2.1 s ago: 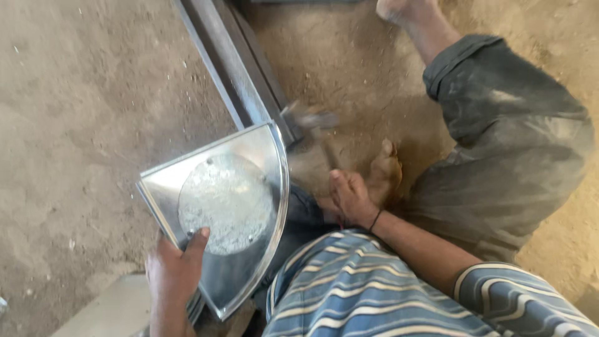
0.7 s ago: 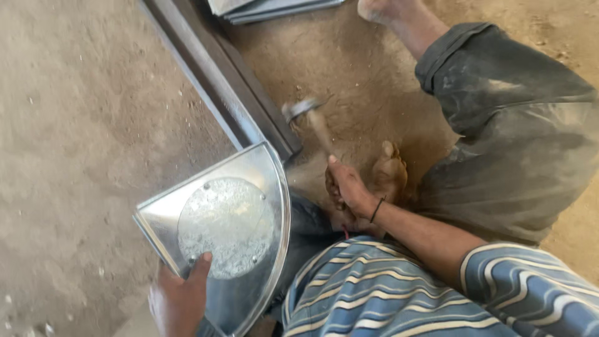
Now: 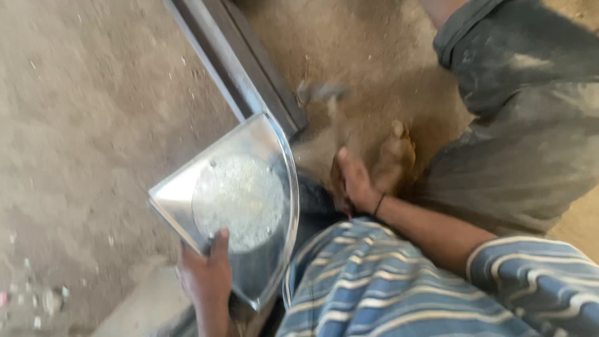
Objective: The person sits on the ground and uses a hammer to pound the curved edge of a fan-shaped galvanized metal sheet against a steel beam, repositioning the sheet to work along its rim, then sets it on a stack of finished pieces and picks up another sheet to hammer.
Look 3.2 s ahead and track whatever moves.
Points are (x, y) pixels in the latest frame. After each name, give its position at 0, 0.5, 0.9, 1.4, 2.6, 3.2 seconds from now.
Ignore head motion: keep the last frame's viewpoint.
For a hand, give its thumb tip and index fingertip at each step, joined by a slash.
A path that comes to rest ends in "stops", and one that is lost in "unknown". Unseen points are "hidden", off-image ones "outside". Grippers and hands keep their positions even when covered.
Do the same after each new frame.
fan-shaped galvanized metal sheet: (234, 204) (236, 200) (236, 199) (230, 207) (247, 186) (258, 179)
wooden-handled hammer: (335, 124) (329, 117) (331, 130) (322, 121) (335, 125) (336, 121)
left hand: (226, 233)/(199, 232) (230, 230)/(202, 228) (228, 233)/(205, 236) (219, 237)/(194, 233) (225, 206)/(217, 211) (240, 195)/(232, 204)
right hand: (338, 152)/(337, 173) (341, 151)/(339, 177) (335, 154)/(338, 177) (333, 152)/(335, 175) (328, 145)/(336, 157) (330, 139)/(337, 148)

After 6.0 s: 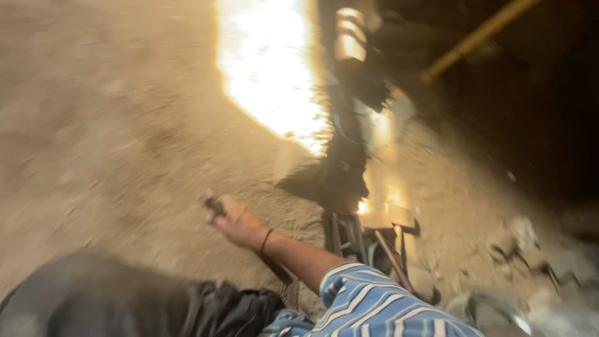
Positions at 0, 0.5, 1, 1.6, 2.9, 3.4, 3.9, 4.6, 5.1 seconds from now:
wooden-handled hammer: (229, 223) hidden hidden (248, 195) (261, 188) (244, 192) outside outside outside
right hand: (213, 218)/(223, 212) (246, 224)/(253, 218) (249, 219)/(253, 216) (229, 204)/(234, 190) (249, 197)/(264, 195) (217, 181)/(229, 177) (18, 322)/(27, 325) outside outside

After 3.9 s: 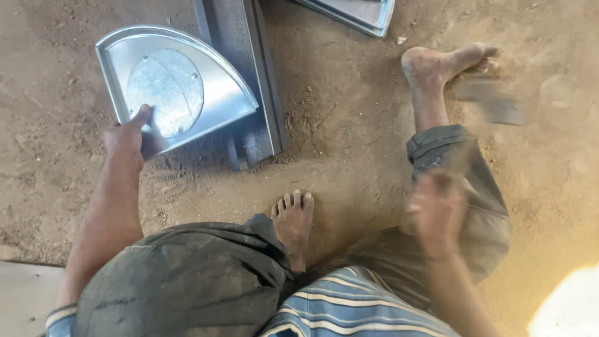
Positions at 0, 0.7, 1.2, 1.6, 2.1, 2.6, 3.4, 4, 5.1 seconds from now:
fan-shaped galvanized metal sheet: (170, 90) (197, 110) (198, 117) (199, 119) (199, 109) (199, 114) (202, 116) (204, 120) (204, 121)
wooden-handled hammer: (468, 140) (318, 167) (326, 168) (335, 176) (304, 166) (327, 166) (328, 158) (336, 166) (313, 162)
left hand: (146, 101)/(131, 117) (168, 112)/(139, 120) (171, 115)/(128, 125) (171, 119)/(148, 127) (170, 114)/(136, 121) (169, 122)/(151, 130) (170, 120)/(149, 127) (176, 123)/(151, 129) (178, 126)/(155, 131)
right hand: (447, 175)/(435, 174) (320, 200)/(325, 195) (326, 205)/(332, 209) (334, 205)/(329, 211) (315, 200)/(313, 214) (325, 191)/(318, 207) (326, 188)/(316, 209) (324, 189)/(316, 212) (317, 194)/(312, 211)

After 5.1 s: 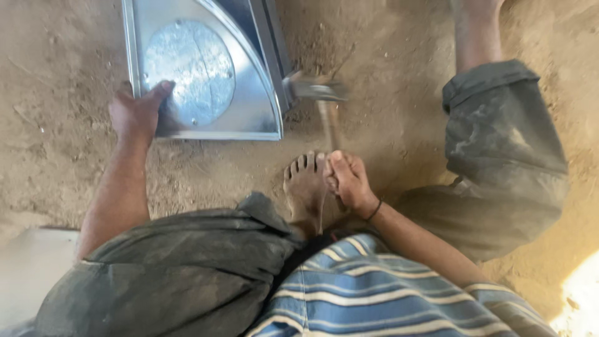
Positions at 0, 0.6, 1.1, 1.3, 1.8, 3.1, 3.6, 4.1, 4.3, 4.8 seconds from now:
fan-shaped galvanized metal sheet: (197, 75) (198, 76) (196, 73) (197, 77) (201, 83) (203, 85) (205, 91) (209, 94) stops
wooden-handled hammer: (327, 115) (338, 114) (312, 112) (304, 122) (335, 122) (305, 119) (324, 123) (325, 114) (310, 116) (313, 123)
left hand: (172, 82)/(150, 90) (170, 80)/(152, 90) (175, 81)/(146, 85) (176, 83)/(149, 85) (179, 88)/(149, 89) (182, 91)/(154, 89) (184, 96)/(156, 90) (191, 93)/(160, 85) stops
right hand: (332, 152)/(327, 170) (338, 150)/(331, 170) (328, 154)/(326, 173) (329, 155)/(325, 174) (332, 151)/(327, 173) (320, 156)/(319, 177) (333, 149)/(326, 172) (333, 150)/(324, 173) (324, 152)/(321, 176) (330, 150)/(324, 174)

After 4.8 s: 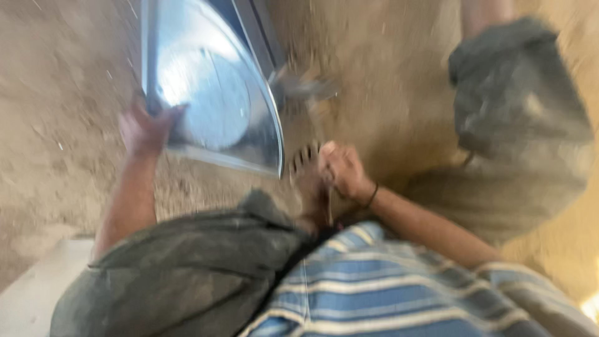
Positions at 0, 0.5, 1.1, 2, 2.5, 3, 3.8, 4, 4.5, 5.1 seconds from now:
fan-shaped galvanized metal sheet: (208, 96) (210, 101) (217, 98) (214, 99) (220, 105) stops
wooden-handled hammer: (314, 112) (323, 107) (334, 105) (329, 107) (337, 109) (337, 114) (350, 117) (337, 103) (311, 111) (321, 109)
left hand: (190, 99)/(160, 94) (190, 99)/(160, 97) (190, 108)/(170, 105) (171, 64)/(161, 82) (193, 94)/(167, 104) (201, 99)/(177, 109) (201, 96)/(174, 105) (197, 95)/(172, 105) (203, 93)/(172, 96) (204, 98)/(173, 101)
right hand: (334, 138)/(330, 163) (334, 139)/(330, 166) (338, 138)/(345, 155) (337, 143)/(342, 153) (338, 149)/(341, 151) (336, 152)/(339, 155) (347, 142)/(338, 163) (341, 144)/(336, 163) (330, 146)/(327, 162) (331, 146)/(328, 166)

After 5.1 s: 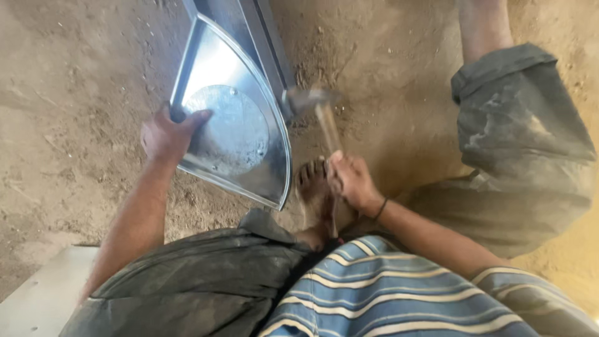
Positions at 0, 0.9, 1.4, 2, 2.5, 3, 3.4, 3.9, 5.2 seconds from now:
fan-shaped galvanized metal sheet: (230, 122) (232, 128) (232, 131) (234, 131) (233, 133) (234, 139) (234, 139) (234, 142) (233, 152)
wooden-handled hammer: (327, 124) (320, 126) (330, 133) (326, 136) (336, 122) (316, 126) (335, 124) (314, 131) (324, 128)
left hand: (213, 112)/(183, 114) (216, 116)/(187, 116) (219, 119)/(188, 119) (220, 123)/(190, 122) (219, 125)/(189, 125) (224, 130)/(193, 124) (224, 133)/(191, 126) (223, 137)/(193, 127) (225, 150)/(190, 124)

